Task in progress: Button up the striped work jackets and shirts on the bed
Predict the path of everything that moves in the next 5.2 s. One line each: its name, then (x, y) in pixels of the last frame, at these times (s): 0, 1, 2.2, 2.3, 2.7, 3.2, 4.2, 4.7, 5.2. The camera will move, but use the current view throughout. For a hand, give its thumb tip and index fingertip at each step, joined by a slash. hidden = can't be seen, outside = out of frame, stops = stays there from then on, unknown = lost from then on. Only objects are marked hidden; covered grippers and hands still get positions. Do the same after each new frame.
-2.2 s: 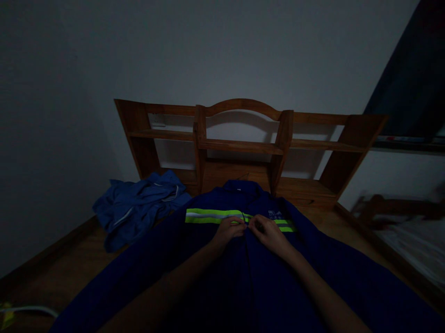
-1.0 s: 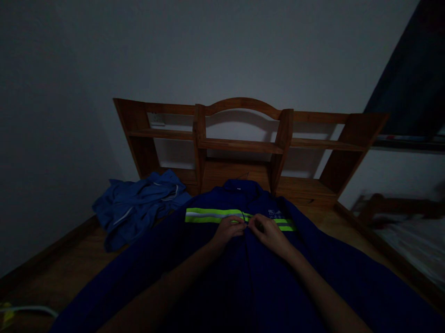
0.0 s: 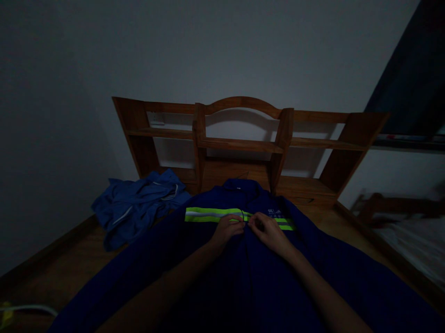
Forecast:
dark blue work jacket with reflective stripe: (246, 261) (246, 261) (246, 261) (246, 261) (246, 261) (246, 261) (247, 260) (244, 267) (247, 250)
left hand: (247, 224)/(243, 221) (248, 224)/(243, 222) (247, 225)/(243, 222) (247, 225)/(243, 222) (247, 225)/(243, 222) (247, 225)/(243, 222) (250, 227)/(246, 221) (201, 218)/(196, 206) unknown

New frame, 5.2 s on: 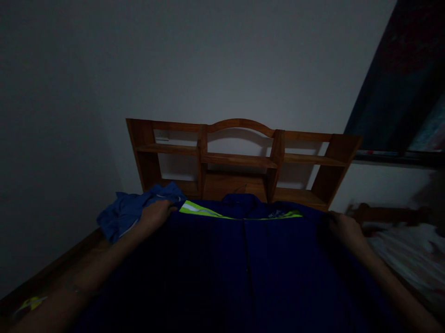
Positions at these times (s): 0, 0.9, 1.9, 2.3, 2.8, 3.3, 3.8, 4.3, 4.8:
dark blue work jacket with reflective stripe: (247, 261) (240, 252) (242, 255) (242, 257) stops
right hand: (329, 219)/(326, 217) (267, 228)/(260, 216) (255, 247)/(246, 249) (254, 248)/(247, 252) (253, 241)/(246, 237) (250, 237)/(246, 235) (248, 239)/(248, 237) stops

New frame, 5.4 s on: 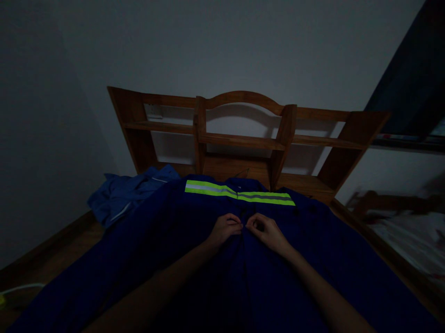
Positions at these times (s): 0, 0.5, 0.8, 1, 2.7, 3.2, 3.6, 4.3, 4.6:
dark blue work jacket with reflective stripe: (244, 247) (244, 247) (244, 247) (244, 247) (244, 250) (243, 254) (244, 256) (243, 226) (242, 231)
left hand: (245, 226)/(240, 222) (246, 226)/(240, 223) (246, 226)/(241, 222) (245, 225)/(242, 223) (245, 224)/(248, 219) (177, 225)/(171, 200) (181, 226)/(179, 222) (195, 188)/(195, 185) (203, 189)/(204, 181)
right hand: (250, 226)/(249, 226) (249, 226)/(249, 226) (250, 223)/(250, 227) (250, 223)/(250, 227) (254, 221)/(252, 218) (319, 234)/(339, 212) (315, 237)/(310, 224) (299, 194)/(302, 187) (303, 206)/(304, 195)

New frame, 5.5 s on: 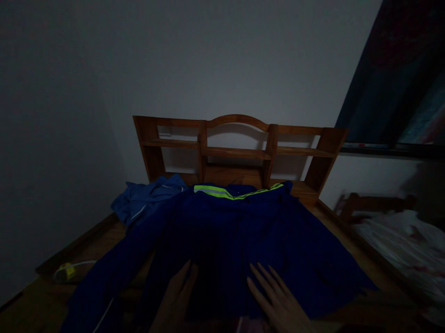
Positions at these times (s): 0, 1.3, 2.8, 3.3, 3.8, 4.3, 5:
dark blue work jacket with reflective stripe: (235, 239) (238, 230) stops
left hand: (202, 293)/(200, 257) (240, 227)/(236, 225) (240, 220)/(237, 219) (241, 220)/(238, 219) stops
right hand: (276, 309)/(251, 283) (251, 224)/(245, 224) (252, 228)/(245, 228) (251, 226)/(244, 223) (248, 219)/(243, 218) stops

